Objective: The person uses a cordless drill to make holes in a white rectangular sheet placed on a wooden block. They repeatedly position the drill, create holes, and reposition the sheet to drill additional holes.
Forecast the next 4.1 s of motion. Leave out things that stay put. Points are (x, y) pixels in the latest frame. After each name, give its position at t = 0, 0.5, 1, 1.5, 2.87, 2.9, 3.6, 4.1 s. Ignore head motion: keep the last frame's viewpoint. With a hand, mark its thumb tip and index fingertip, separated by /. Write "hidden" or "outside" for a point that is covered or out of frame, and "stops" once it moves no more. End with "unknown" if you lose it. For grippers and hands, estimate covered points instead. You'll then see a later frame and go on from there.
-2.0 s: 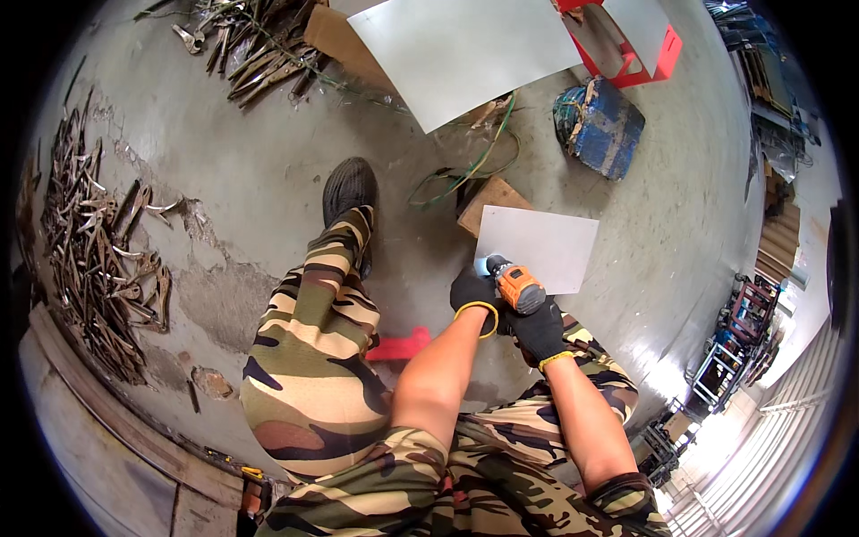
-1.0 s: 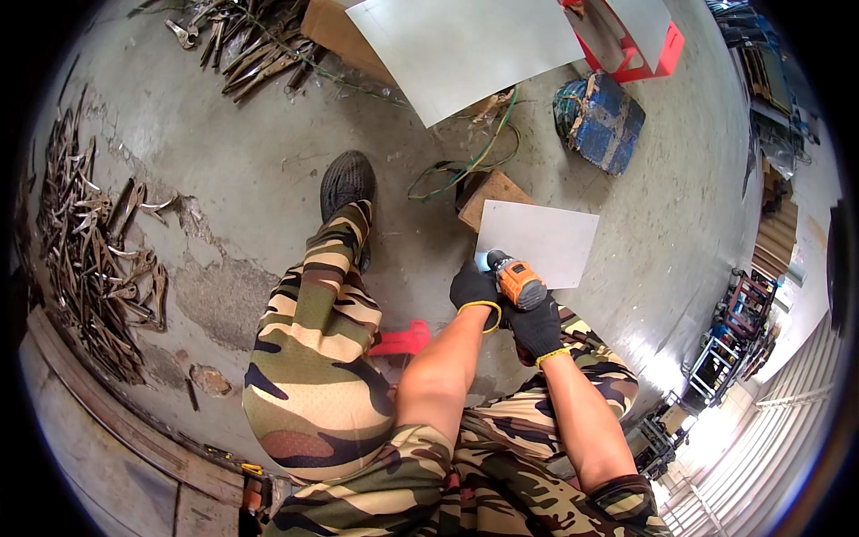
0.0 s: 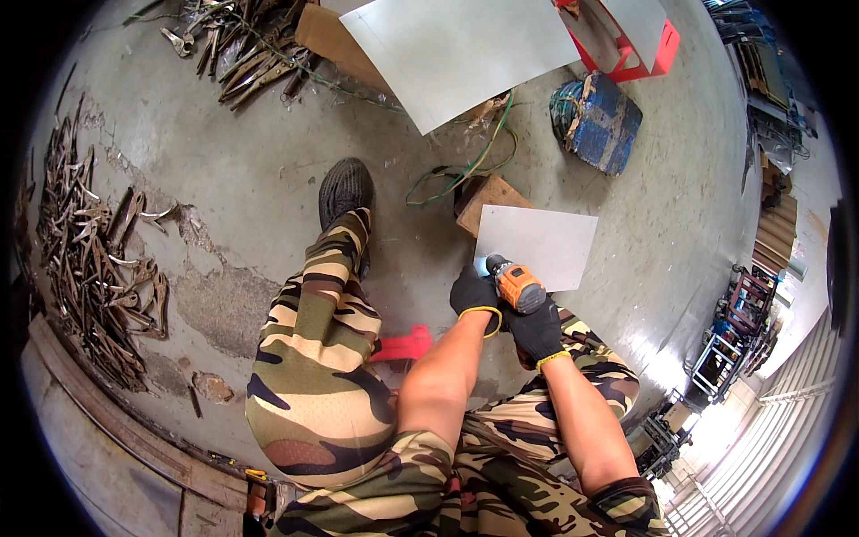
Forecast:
orange cordless drill: (517, 286) (516, 286) (516, 285) (515, 285) (517, 285) (517, 285) (525, 276) (507, 266)
left hand: (493, 274)/(478, 271) (495, 274)/(476, 271) (494, 275)/(476, 273) (494, 275)/(478, 271) (495, 275)/(480, 273) (496, 275)/(480, 273) (503, 260)/(486, 253) (502, 250)/(485, 239)
right hand: (506, 305)/(517, 299) (505, 305)/(516, 297) (505, 305)/(516, 300) (504, 306)/(515, 300) (503, 306)/(515, 299) (503, 306)/(514, 299) (510, 297)/(513, 278) (486, 268)/(491, 259)

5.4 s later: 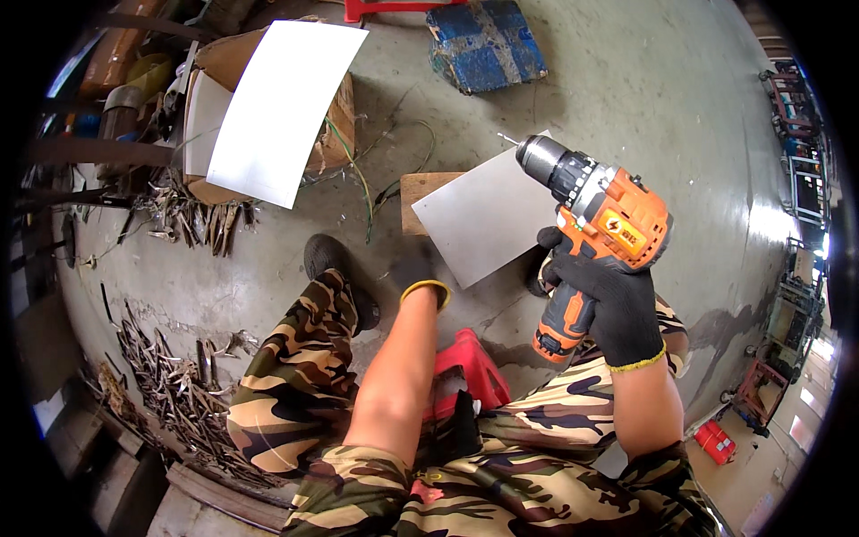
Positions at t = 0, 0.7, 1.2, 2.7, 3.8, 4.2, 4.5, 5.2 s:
orange cordless drill: (611, 222) (626, 224) (616, 218) (605, 214) (612, 291) (589, 236) (579, 231) (570, 253)
small white rectangular sheet: (486, 219) (478, 204) (486, 194) (520, 173) (528, 166) stops
left hand: (418, 271)/(409, 268) (433, 260)/(427, 262) (451, 237)/(448, 244) (477, 228)/(443, 232) (379, 197)/(383, 199) (408, 231)/(428, 230) (482, 224)/(487, 240) (463, 222)/(432, 230)
right hand: (563, 264)/(566, 219) (573, 280)/(565, 270) (569, 263)/(568, 227) (558, 278)/(567, 240) (556, 327)/(563, 298) (554, 267)/(565, 239) (548, 270)/(560, 239) (540, 291)/(551, 270)

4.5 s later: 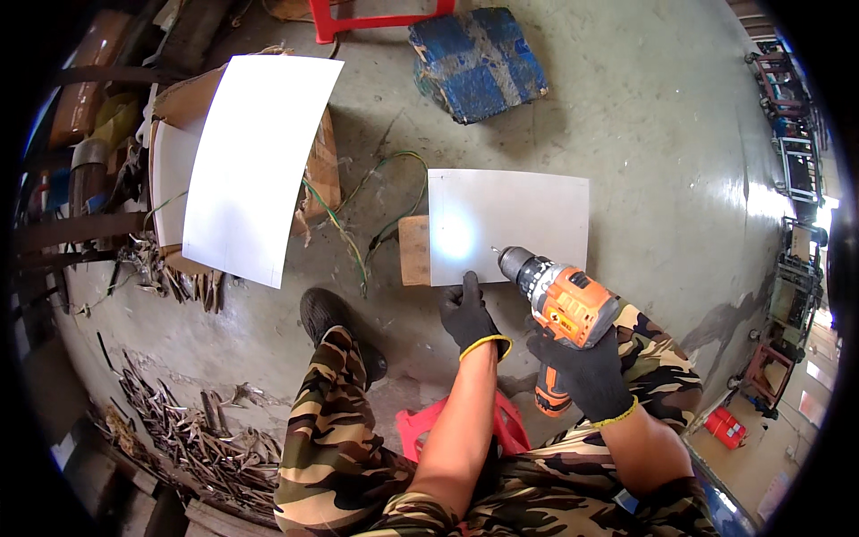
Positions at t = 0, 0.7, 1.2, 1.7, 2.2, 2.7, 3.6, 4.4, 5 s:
orange cordless drill: (564, 302) (554, 320) (520, 323) (529, 316) (531, 306) (519, 293) stops
left hand: (466, 274)/(472, 290) (447, 273)/(417, 282) (448, 278)/(423, 282) (463, 273)/(436, 279) (466, 275)/(457, 280) (469, 272)/(465, 275) (471, 273)/(468, 278) (468, 275)/(466, 277) (466, 282)/(465, 282)
right hand: (534, 345)/(544, 308) (526, 361)/(537, 334) (501, 365)/(516, 342) (507, 353)/(516, 331) (512, 339)/(517, 310) (508, 331)/(509, 303) (506, 329)/(506, 300) (507, 328)/(505, 298) (512, 327)/(512, 302)

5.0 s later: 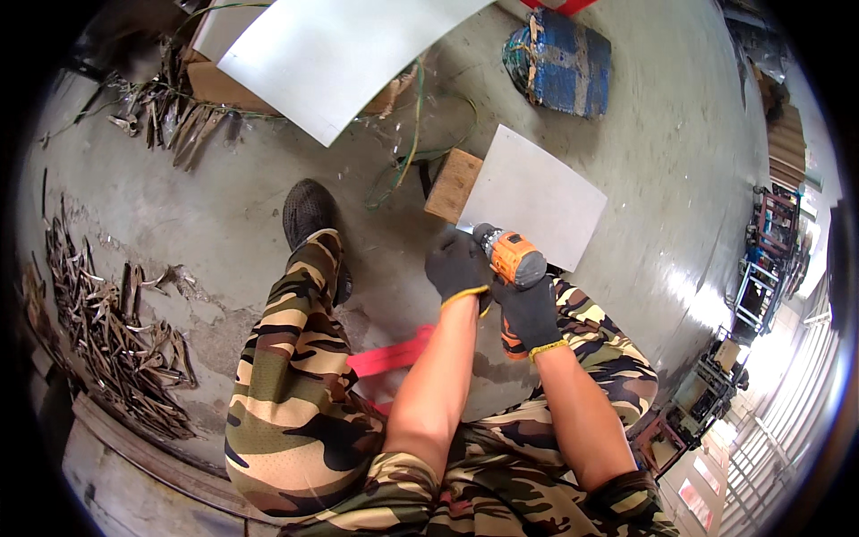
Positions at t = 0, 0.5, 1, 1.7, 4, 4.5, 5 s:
orange cordless drill: (511, 256) (487, 231) (489, 233) (489, 235) (478, 237) (486, 234) (519, 253)
left hand: (465, 235)/(461, 235) (548, 243)/(541, 233) (549, 245)/(544, 247) (550, 249)/(545, 250) (544, 256)/(540, 257) (545, 250)/(540, 251) (471, 221)/(468, 222)
right hand: (498, 289)/(503, 267) (544, 259)/(521, 248) (538, 273)/(534, 254) (537, 274)/(537, 252) unknown

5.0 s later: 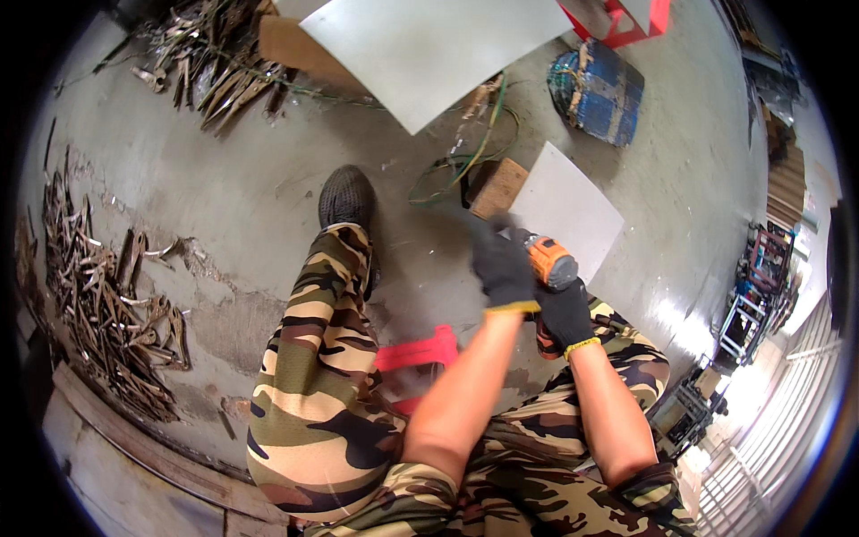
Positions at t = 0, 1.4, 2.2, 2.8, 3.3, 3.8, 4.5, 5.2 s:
left hand: (512, 226)/(507, 227) (527, 254)/(530, 253) (500, 248)/(516, 245) (513, 247)/(525, 246) (513, 247)/(525, 246) (513, 249)/(526, 247) (511, 250)/(524, 246) (506, 251)/(519, 245)
right hand: (535, 285)/(541, 272) (534, 287)/(540, 283) stops

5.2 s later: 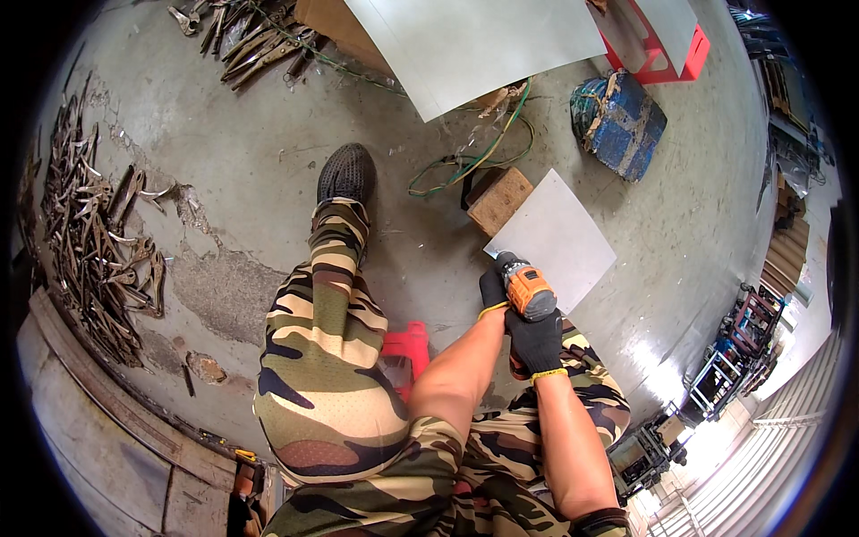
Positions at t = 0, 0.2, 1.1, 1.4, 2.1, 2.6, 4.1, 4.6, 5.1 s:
orange cordless drill: (529, 289) (535, 291) (532, 289) (527, 280) (631, 359) (657, 407) (625, 327) (623, 325) (613, 330)
small white rectangular sheet: (553, 240) (559, 246) (558, 243) (560, 244) (552, 242) (496, 276) (353, 92) (557, 262) (541, 298)
left hand: (500, 262)/(514, 258) (503, 262)/(518, 260) (507, 263)/(519, 266) (513, 264)/(519, 268) (524, 259)/(515, 245) (442, 301)/(445, 260) (159, 129)/(194, 96) (417, 199)/(442, 135) (494, 221)/(503, 172)
right hand: (510, 309)/(524, 303) (514, 310)/(528, 304) (513, 309)/(525, 305) (509, 299)/(520, 297) (600, 366)/(611, 344) (644, 406)/(657, 377) (596, 325)/(599, 323) (601, 331)/(602, 320) (584, 337)/(591, 329)

